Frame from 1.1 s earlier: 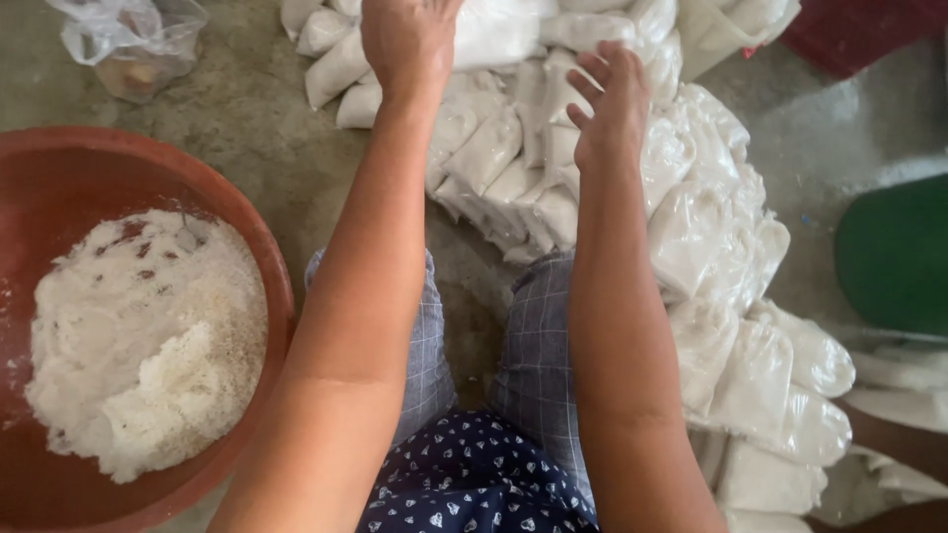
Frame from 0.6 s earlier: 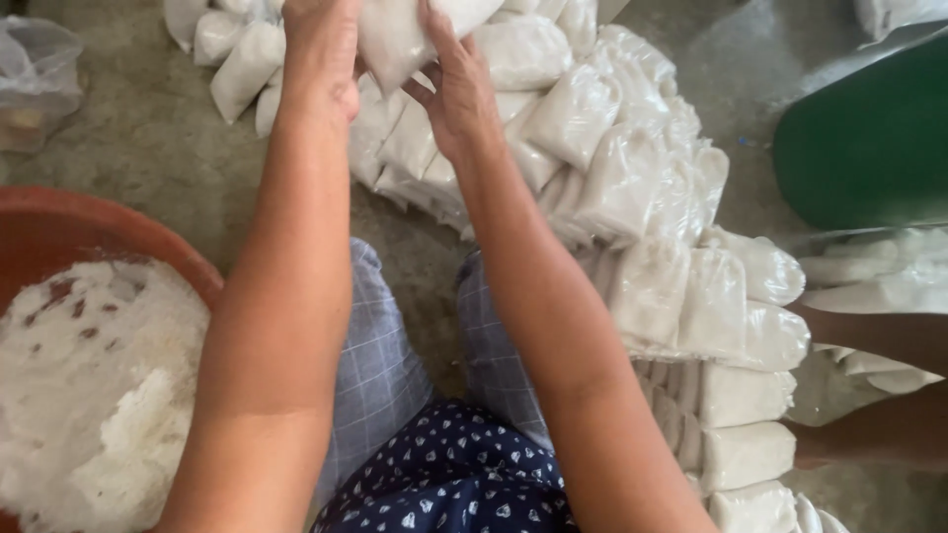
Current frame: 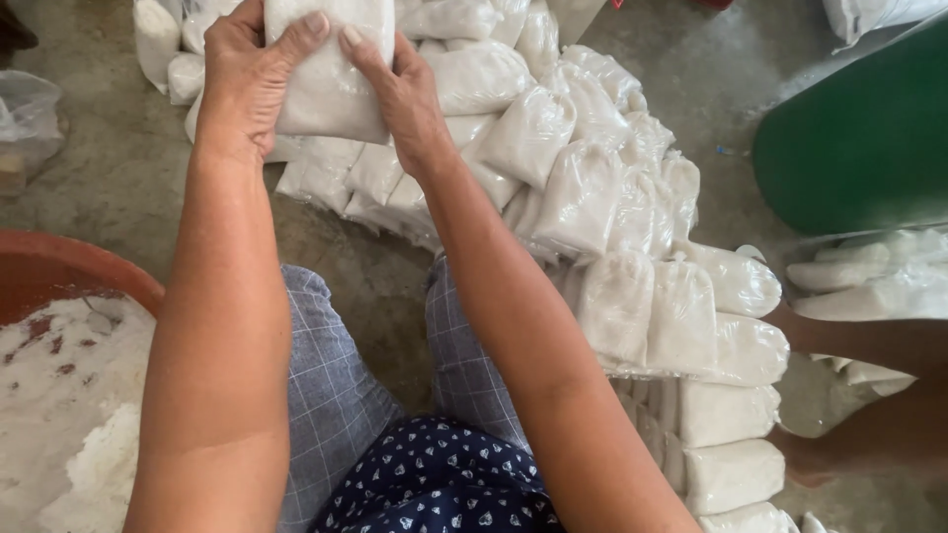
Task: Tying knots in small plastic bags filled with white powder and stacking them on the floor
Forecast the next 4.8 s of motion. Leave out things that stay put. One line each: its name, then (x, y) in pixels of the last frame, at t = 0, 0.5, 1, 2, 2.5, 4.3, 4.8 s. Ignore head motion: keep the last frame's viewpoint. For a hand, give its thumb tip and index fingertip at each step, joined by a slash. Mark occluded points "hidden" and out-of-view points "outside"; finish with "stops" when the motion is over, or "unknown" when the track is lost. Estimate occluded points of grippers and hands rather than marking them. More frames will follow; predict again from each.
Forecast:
knotted plastic bag of white powder: (329, 67) (303, 120) (308, 135) (554, 2) (550, 36) stops
open-necked plastic bag of white powder: (156, 41) (156, 41) (156, 41) (156, 41) (156, 41) hidden (111, 64)
right hand: (350, 38)/(341, 31) (329, 49)/(328, 37) (320, 102)/(329, 114) outside (552, 36)/outside (364, 138)/(347, 106) (282, 110)/(262, 39)

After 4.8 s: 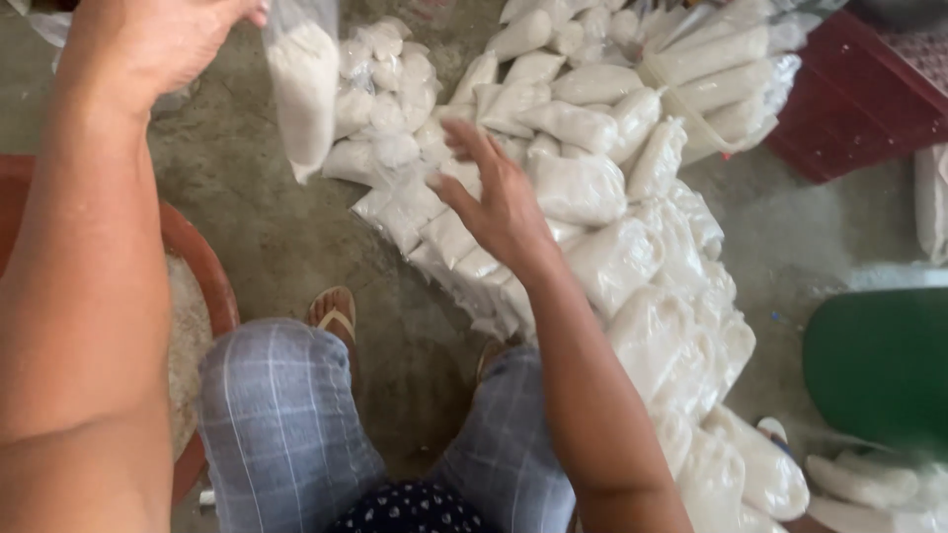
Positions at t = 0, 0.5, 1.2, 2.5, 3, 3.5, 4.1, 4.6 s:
open-necked plastic bag of white powder: (302, 92) (516, 300) (535, 311) (378, 58) (384, 83) (389, 77) (462, 220) (487, 267)
left hand: outside (504, 172)/(471, 150) (603, 285)/(610, 281) outside outside/(233, 27) outside/(240, 38) (520, 119)/(477, 172) (566, 189)/(568, 214)
right hand: (435, 187)/(445, 124) (517, 236)/(476, 264) (552, 219)/(508, 223) (507, 157)/(493, 174) (524, 129)/(495, 123) (487, 153)/(469, 151) (529, 151)/(518, 93) (560, 136)/(533, 154)

